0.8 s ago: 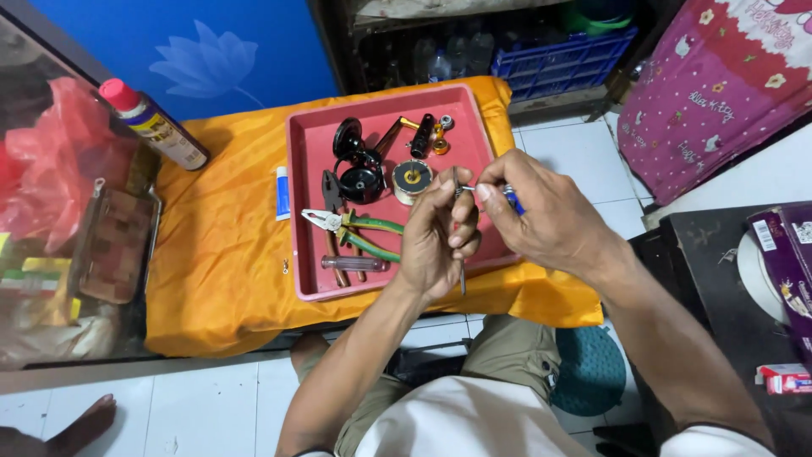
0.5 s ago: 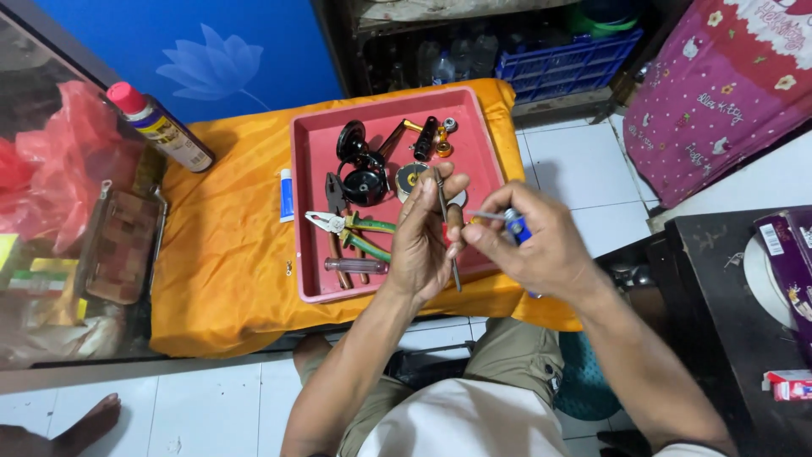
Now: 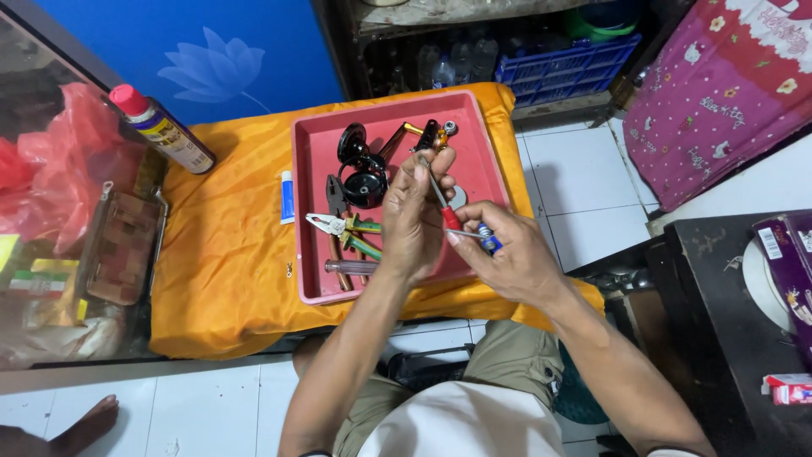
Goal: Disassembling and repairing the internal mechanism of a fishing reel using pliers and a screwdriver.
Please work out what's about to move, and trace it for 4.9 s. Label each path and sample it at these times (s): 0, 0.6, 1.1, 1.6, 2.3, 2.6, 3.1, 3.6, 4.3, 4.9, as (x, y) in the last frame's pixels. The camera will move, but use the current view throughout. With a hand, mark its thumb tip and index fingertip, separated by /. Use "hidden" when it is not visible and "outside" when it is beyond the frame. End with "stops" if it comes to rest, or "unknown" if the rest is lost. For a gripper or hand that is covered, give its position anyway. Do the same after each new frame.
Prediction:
blue-handled screwdriver: (490, 241) (519, 257) (488, 257) (491, 253) (469, 234) (462, 227) (460, 232) (454, 232) (480, 232) (484, 228)
metal reel shaft with red sleeve: (450, 218) (474, 234) (450, 235) (434, 250) (436, 250) (438, 249) (440, 250) (430, 241) (442, 215) (444, 212)
left hand: (421, 169)/(430, 155) (423, 202)/(435, 192) (402, 185)/(420, 183) (400, 194)/(424, 192) (426, 197)/(441, 202) (419, 194)/(436, 193) (420, 195)/(436, 195) (413, 203)/(422, 212) (438, 217)/(432, 191) (443, 212)/(436, 190)
right hand: (452, 239)/(453, 221) (491, 252)/(480, 237) (459, 258)/(458, 239) (465, 244)/(460, 239) (447, 229)/(457, 227) (441, 226)/(445, 222) (443, 225)/(450, 224) (433, 229)/(439, 211) (459, 216)/(443, 187) (462, 213)/(449, 193)

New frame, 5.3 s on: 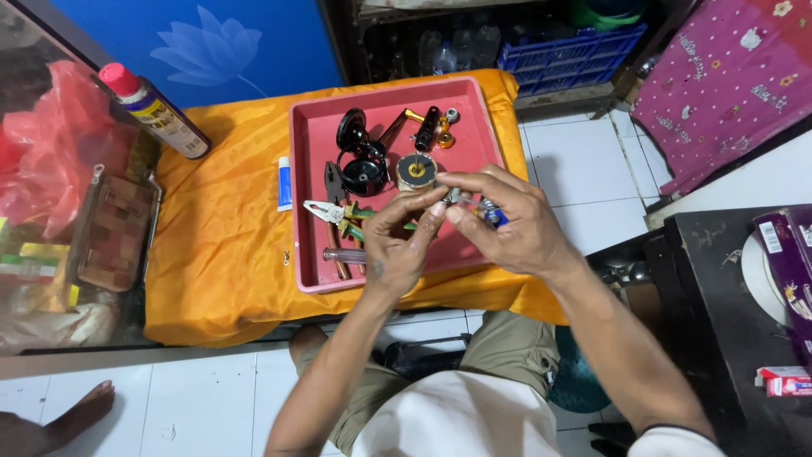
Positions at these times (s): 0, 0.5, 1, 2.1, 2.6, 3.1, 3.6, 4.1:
blue-handled screwdriver: (494, 213) (476, 220) (486, 235) (480, 231) (469, 228) (466, 224) (460, 213) (459, 217)
metal reel shaft with red sleeve: (447, 201) (412, 221) (395, 235) (394, 225) (384, 230) (388, 223) stops
left hand: (444, 205)/(442, 187) (427, 224)/(427, 219) (425, 239)/(418, 238) (422, 228)/(411, 221) (410, 226)/(415, 224) (418, 224)/(423, 218) (418, 217)/(420, 211) (422, 221)/(417, 225)
right hand: (449, 211)/(441, 182) (440, 222)/(424, 217) (437, 240)/(430, 229) (430, 229)/(425, 217) (456, 227)/(451, 231) (452, 225)/(453, 225) (456, 224)/(458, 218) (462, 230)/(463, 217)

